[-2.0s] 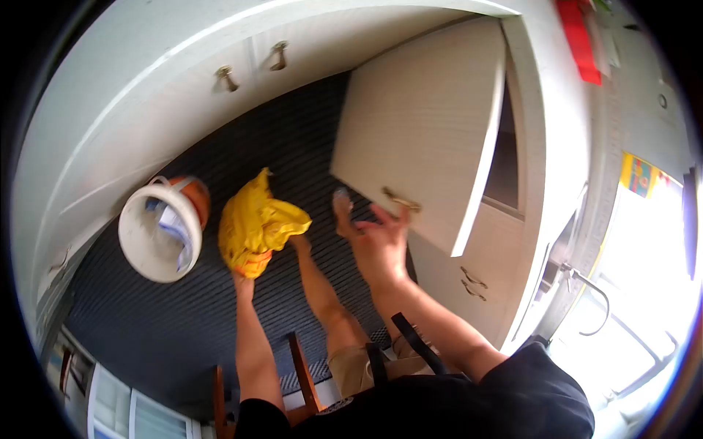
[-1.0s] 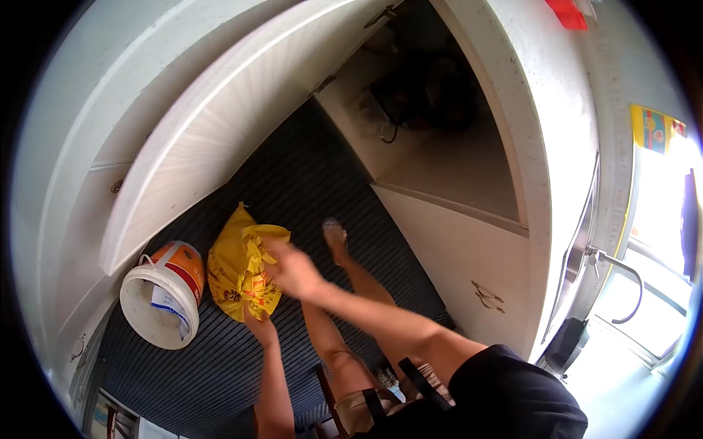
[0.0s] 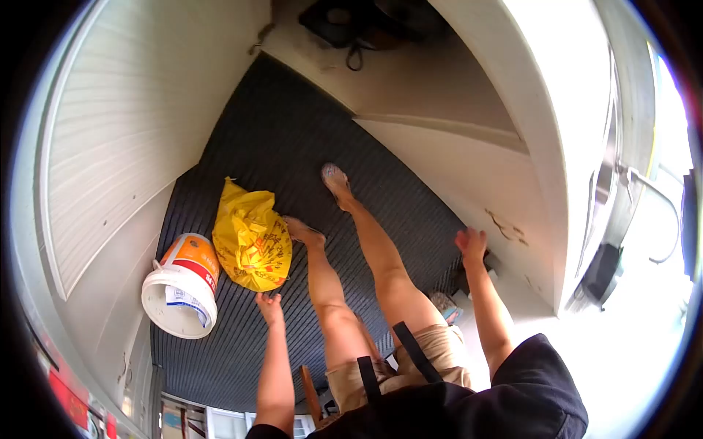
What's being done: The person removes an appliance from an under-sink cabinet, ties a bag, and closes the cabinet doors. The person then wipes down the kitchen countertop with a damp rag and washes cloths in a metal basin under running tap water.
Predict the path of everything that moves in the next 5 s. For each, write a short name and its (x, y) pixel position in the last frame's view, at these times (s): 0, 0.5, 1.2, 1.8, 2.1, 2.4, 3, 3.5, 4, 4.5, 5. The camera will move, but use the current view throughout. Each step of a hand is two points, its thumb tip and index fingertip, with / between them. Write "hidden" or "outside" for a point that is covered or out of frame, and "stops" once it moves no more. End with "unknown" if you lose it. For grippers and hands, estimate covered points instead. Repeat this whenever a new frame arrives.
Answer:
cream cabinet door: (467, 181) (459, 169) (395, 218) (391, 234) (430, 244) (433, 237) (456, 200) (456, 200) (456, 200) (453, 211) (425, 232)
black square-lidded blender jug: (333, 22) (333, 22) (333, 22) (333, 22) (333, 22) (333, 22) (325, 25) (318, 28) (345, 221) (404, 306) (459, 274)
left hand: (278, 295)/(262, 289) (282, 300)/(272, 293) (349, 315)/(343, 302) (345, 305)/(336, 297) (330, 310)/(325, 303) (324, 336)/(316, 326) (324, 328)/(310, 317) (334, 321)/(320, 311) (386, 309)/(390, 292) (488, 338)/(492, 331) (429, 353)/(431, 350)
right hand: (469, 228)/(480, 229) (492, 233)/(501, 228) (366, 316)/(370, 299) (346, 317)/(359, 293) (366, 320)/(387, 293) (378, 311)/(401, 291) (324, 132)/(339, 119) (317, 63)/(320, 67) (333, 233)/(337, 234) (383, 311)/(387, 306) (412, 275)/(412, 274)

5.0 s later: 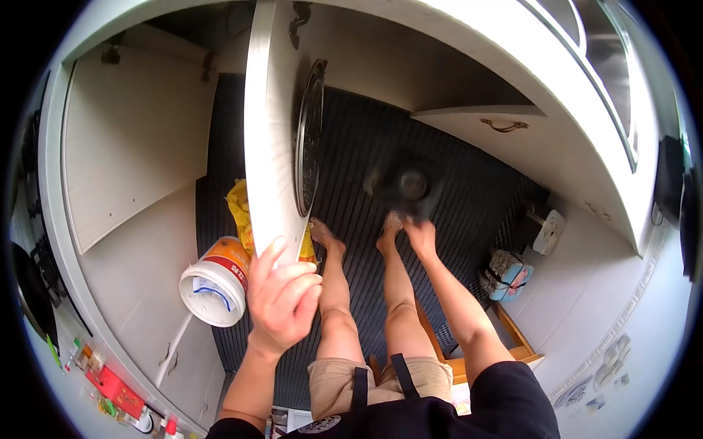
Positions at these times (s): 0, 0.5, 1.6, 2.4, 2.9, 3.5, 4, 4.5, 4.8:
cream cabinet door: (280, 132) (303, 133) (325, 140) (337, 135) (377, 99) (404, 105) stops
cream cabinet door: (511, 145) (511, 145) (461, 123) (499, 193) (155, 139) stops
black square-lidded blender jug: (406, 183) (368, 44) hidden (351, 17) hidden hidden hidden hidden hidden
electric pressure cooker: (265, 15) (265, 15) (265, 15) (265, 15) (265, 15) (265, 15) outside outside (246, 3)
left hand: (312, 285)/(313, 280) (280, 275)/(284, 266) (288, 274)/(289, 275) (400, 269)/(407, 250) (439, 261)/(453, 205) (229, 208)/(236, 193) (233, 162)/(235, 153) (234, 178)/(235, 170) (233, 167)/(233, 158)
right hand: (404, 218)/(410, 218) (365, 85)/(369, 85) (437, 114)/(442, 102) (454, 253)/(460, 243) (394, 260)/(398, 246) (276, 52)/(289, 47) outside outside (308, 3)/(305, 14)

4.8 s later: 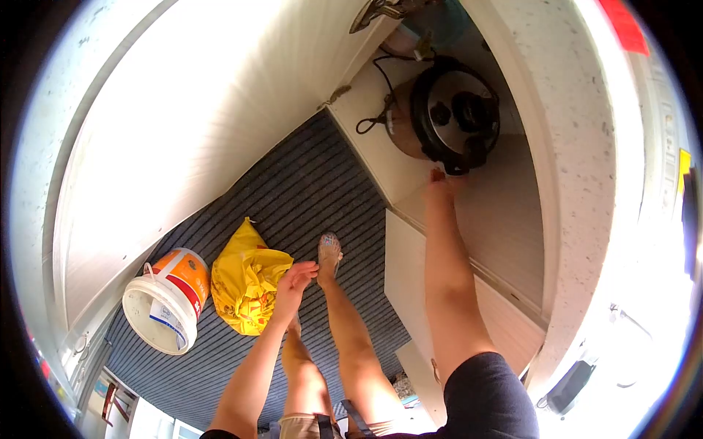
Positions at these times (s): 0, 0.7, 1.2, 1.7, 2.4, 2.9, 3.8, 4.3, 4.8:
electric pressure cooker: (447, 115) (420, 140) (381, 213) (367, 210) (366, 386) (419, 386) hidden hidden hidden
left hand: (309, 277)/(313, 265) (344, 196)/(350, 184) (404, 129)/(410, 115) (363, 146)/(364, 129) (316, 375)/(309, 361) (386, 395)/(376, 389) (450, 330)/(446, 316) (453, 329)/(448, 315) (457, 341)/(456, 325)
right hand: (472, 168)/(455, 163) (434, 195)/(416, 186) (410, 231)/(394, 223) (389, 253)/(382, 244) (422, 388)/(417, 377) (459, 376)/(455, 370) (496, 336)/(497, 331) (484, 348)/(483, 343) (435, 377)/(430, 371)

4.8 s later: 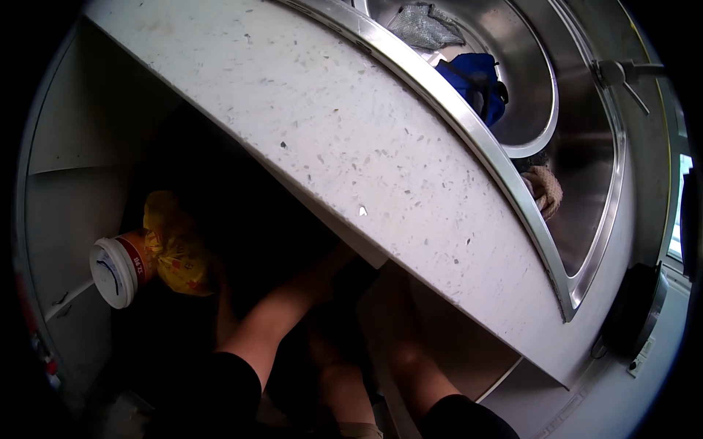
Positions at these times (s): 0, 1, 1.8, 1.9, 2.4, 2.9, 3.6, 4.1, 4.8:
left hand: (364, 244)/(356, 219) (180, 281)/(166, 272) (161, 230)/(159, 220) (152, 230)/(155, 224) (142, 253)/(146, 250) (158, 277)/(161, 271) (155, 260)/(159, 256) (160, 253)/(162, 255) (159, 253)/(160, 256)
right hand: (354, 312)/(353, 307) (374, 389)/(389, 393) (177, 293)/(189, 283) (152, 293)/(161, 284) (154, 245)/(162, 250) (155, 281)/(162, 266) (175, 247)/(174, 257) (157, 258)/(154, 240) (163, 255)/(171, 248)

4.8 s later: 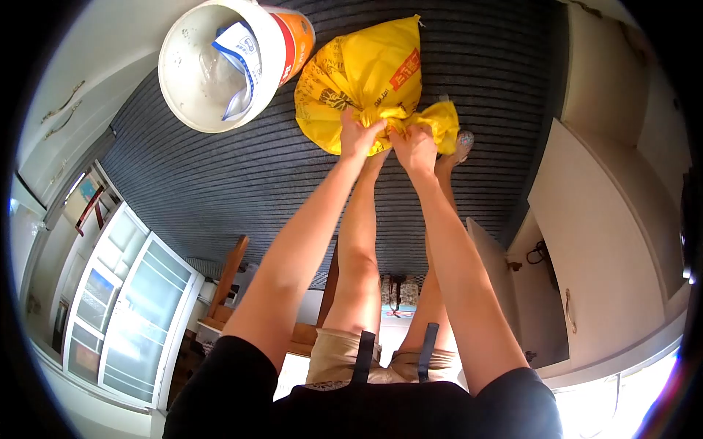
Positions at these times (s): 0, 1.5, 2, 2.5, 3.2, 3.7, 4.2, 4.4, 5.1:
cream cabinet door: (492, 280) (492, 280) (492, 280) (492, 280) (492, 280) (492, 280) (492, 280) (492, 280) (498, 326)
yellow plastic bag: (358, 86) (362, 86) (360, 90) (374, 88) hidden hidden (618, 97) stops
left hand: (383, 120)/(367, 113) (373, 106)/(363, 114) (351, 115)/(347, 117) (350, 117)/(355, 119) (620, 132)/(613, 110) (626, 121)/(608, 91) unknown
right hand: (390, 131)/(405, 131) (359, 197)/(366, 180) (436, 257)/(449, 239) (488, 350)/(492, 343) (474, 349)/(467, 343) (456, 349)/(452, 342) (443, 380)/(439, 374) (440, 391)/(436, 384) (490, 382)/(482, 378)

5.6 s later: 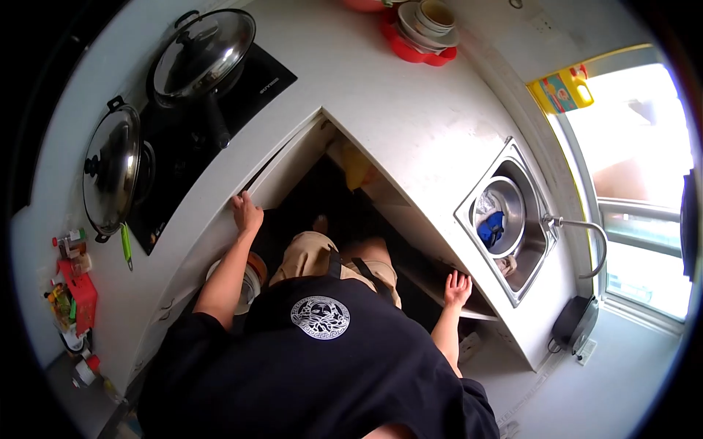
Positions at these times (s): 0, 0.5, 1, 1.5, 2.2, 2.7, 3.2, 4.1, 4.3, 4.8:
cream cabinet door: (288, 167) (286, 164) (288, 163) (307, 171) (373, 190) (406, 214) hidden hidden hidden hidden
cream cabinet door: (445, 291) (437, 284) (437, 284) (437, 284) (437, 284) (482, 302) (484, 298) hidden hidden hidden
left hand: (255, 206)/(245, 192) (259, 208)/(243, 191) (262, 212)/(246, 195) (294, 231)/(279, 215) (385, 217)/(380, 206) (416, 202)/(407, 199) (416, 197)/(412, 194) (417, 206)/(407, 208) (415, 205)/(405, 207) (410, 199)/(404, 202)
right hand: (469, 278)/(464, 275) (456, 235)/(451, 239) (453, 226)/(448, 232) (452, 228)/(448, 231) (441, 320)/(438, 318) (458, 294)/(458, 287) (461, 289)/(464, 283) (524, 285)/(519, 284) (577, 276)/(578, 279) (587, 269)/(579, 273)

